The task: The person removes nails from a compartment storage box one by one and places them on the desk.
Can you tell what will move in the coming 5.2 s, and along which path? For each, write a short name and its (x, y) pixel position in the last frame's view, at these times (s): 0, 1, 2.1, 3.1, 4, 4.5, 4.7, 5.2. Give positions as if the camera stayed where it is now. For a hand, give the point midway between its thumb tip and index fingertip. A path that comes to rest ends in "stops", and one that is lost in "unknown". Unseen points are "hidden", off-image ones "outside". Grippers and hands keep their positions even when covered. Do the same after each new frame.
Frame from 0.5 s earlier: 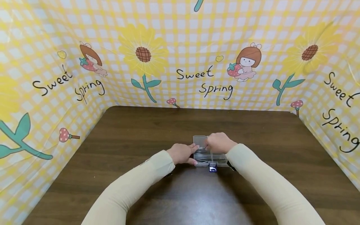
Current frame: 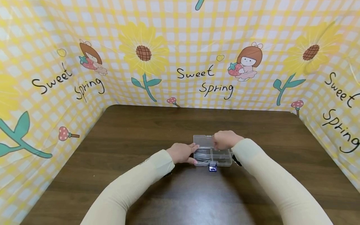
metal nail: (214, 146) (239, 152) (242, 154) hidden hidden hidden hidden (243, 155)
right hand: (210, 149) (234, 154) (237, 155) (220, 148) (197, 148) (197, 153) stops

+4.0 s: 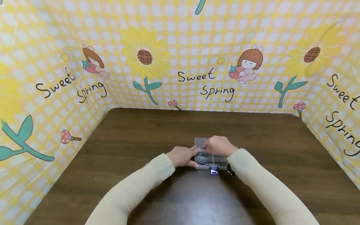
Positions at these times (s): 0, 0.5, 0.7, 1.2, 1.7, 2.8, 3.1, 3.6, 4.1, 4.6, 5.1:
metal nail: hidden hidden hidden hidden hidden (213, 150) (220, 149) (230, 151) (241, 154) (251, 157) (249, 162)
right hand: (198, 150) (198, 155) (199, 156) (199, 155) (199, 155) (208, 151) (214, 152) (223, 152) (237, 154) (245, 159) (245, 163)

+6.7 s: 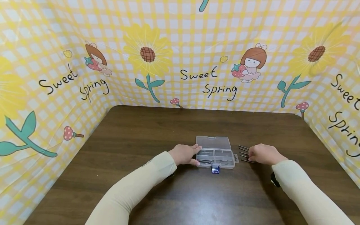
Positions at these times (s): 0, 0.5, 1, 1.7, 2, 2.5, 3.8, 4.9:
right hand: (243, 159) (231, 151) (215, 148) (201, 152) (201, 154) (201, 154) (205, 152) (204, 151)

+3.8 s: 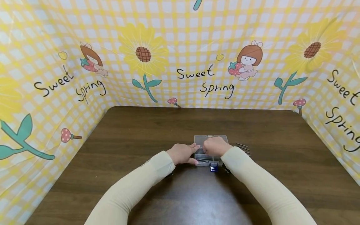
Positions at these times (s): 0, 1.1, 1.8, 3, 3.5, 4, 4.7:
metal nail: hidden (208, 148) (215, 149) (238, 154) (244, 158) (248, 162) (247, 163)
right hand: (203, 150) (202, 150) (211, 150) (233, 156) (240, 159) (244, 163) (244, 164)

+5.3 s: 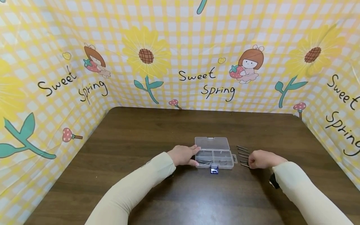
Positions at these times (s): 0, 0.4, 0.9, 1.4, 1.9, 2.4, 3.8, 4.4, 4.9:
right hand: (244, 167) (244, 167) (244, 167) (244, 165) (237, 159) (227, 155) (202, 150) (199, 154) (200, 156)

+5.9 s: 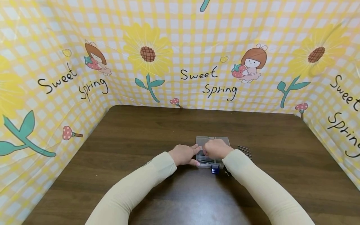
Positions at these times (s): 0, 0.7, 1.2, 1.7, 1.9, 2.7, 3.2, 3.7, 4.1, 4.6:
metal nail: hidden (208, 152) (214, 151) (218, 151) (221, 151) (236, 153) (246, 155) (252, 158) (255, 163) (252, 169)
right hand: (201, 155) (202, 154) (207, 153) (213, 153) (215, 152) (230, 154) (239, 157) (247, 160) (249, 164) (250, 169)

